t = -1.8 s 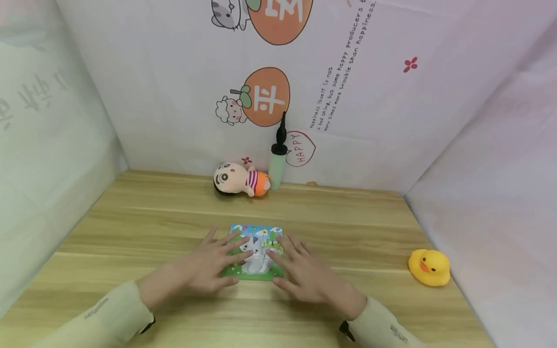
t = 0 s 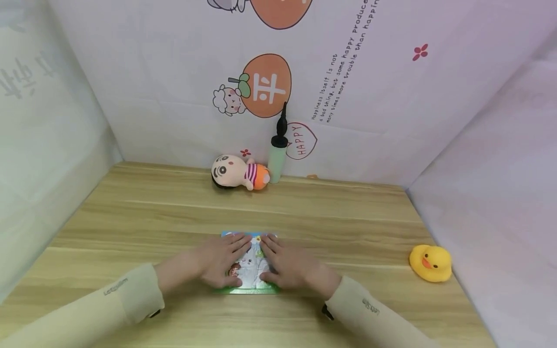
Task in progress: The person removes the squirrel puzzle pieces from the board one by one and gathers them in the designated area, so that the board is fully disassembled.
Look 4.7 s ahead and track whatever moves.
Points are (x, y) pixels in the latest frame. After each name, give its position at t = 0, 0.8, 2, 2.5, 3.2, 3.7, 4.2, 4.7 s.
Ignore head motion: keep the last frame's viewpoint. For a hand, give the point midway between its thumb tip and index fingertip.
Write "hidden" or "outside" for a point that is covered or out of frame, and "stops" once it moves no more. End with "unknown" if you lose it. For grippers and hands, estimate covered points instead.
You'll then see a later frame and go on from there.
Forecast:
puzzle piece with flower and small trees: (265, 252) (265, 252) (265, 252) (265, 252) (266, 257) (270, 253) (315, 244) (341, 246)

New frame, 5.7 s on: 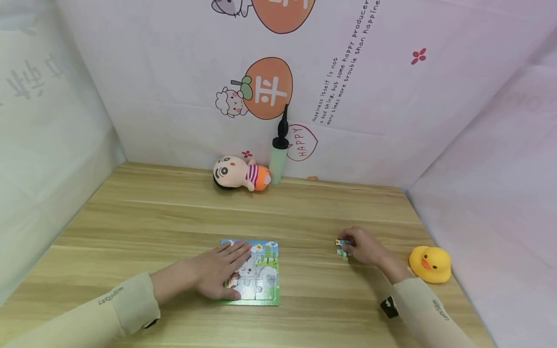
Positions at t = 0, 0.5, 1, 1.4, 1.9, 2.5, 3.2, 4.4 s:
puzzle piece with blue sky and ear: (253, 255) (253, 255) (253, 255) (253, 255) (253, 255) (253, 255) (250, 250) (319, 242)
left hand: (252, 272) (252, 271) (241, 262) unknown
right hand: (345, 244) (327, 231) (267, 247) (261, 263) (260, 265) (259, 261) (260, 253) (331, 242)

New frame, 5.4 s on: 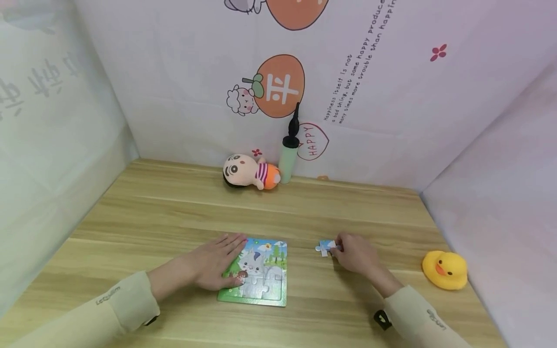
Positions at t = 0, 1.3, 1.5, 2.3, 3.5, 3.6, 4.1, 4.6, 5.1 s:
puzzle piece with large green treetop: (244, 254) (244, 254) (244, 254) (244, 254) (244, 254) (244, 254) (232, 249) (232, 251) (239, 246)
right hand: (340, 251) (302, 240) (273, 246) (246, 263) (247, 260) (247, 260) (245, 251) (235, 247) (247, 241)

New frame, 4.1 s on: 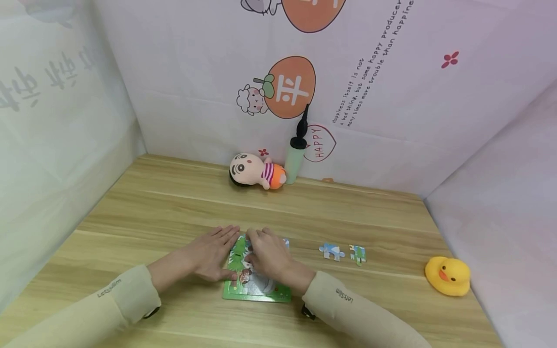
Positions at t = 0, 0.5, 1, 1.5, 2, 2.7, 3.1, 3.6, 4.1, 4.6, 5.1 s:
puzzle piece with large green treetop: (241, 247) (241, 249) (248, 244) (300, 238) (303, 246) stops
right hand: (250, 250) (241, 246) (254, 240) (302, 234) (306, 242) (303, 245) (302, 245) (294, 247) (280, 271) stops

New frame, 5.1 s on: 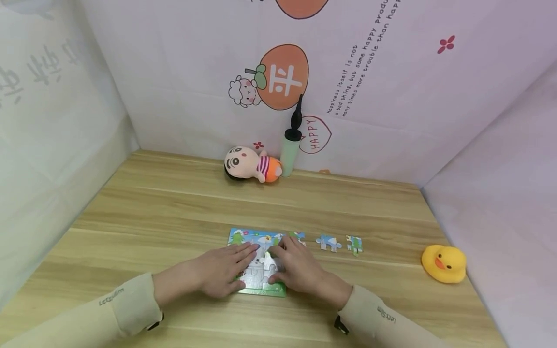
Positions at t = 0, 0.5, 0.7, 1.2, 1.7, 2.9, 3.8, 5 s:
puzzle piece with squirrel tail: (271, 262) (273, 262) (272, 261) (278, 260) (337, 254) (357, 268) hidden (358, 269)
right hand: (273, 266) (273, 265) (273, 264) (283, 261) (341, 253) (361, 265) (339, 251) (256, 262)

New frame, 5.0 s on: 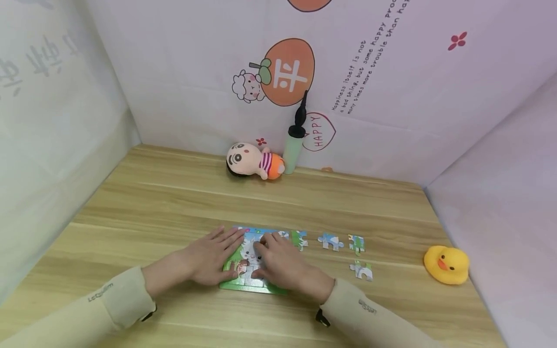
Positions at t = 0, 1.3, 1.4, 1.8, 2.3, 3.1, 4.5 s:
puzzle piece with squirrel face: (255, 259) (255, 258) (255, 258) (254, 257) (257, 260) (329, 265) (333, 275)
right hand: (258, 261) (259, 258) (259, 258) (257, 257) (258, 256) (330, 256) (333, 262)

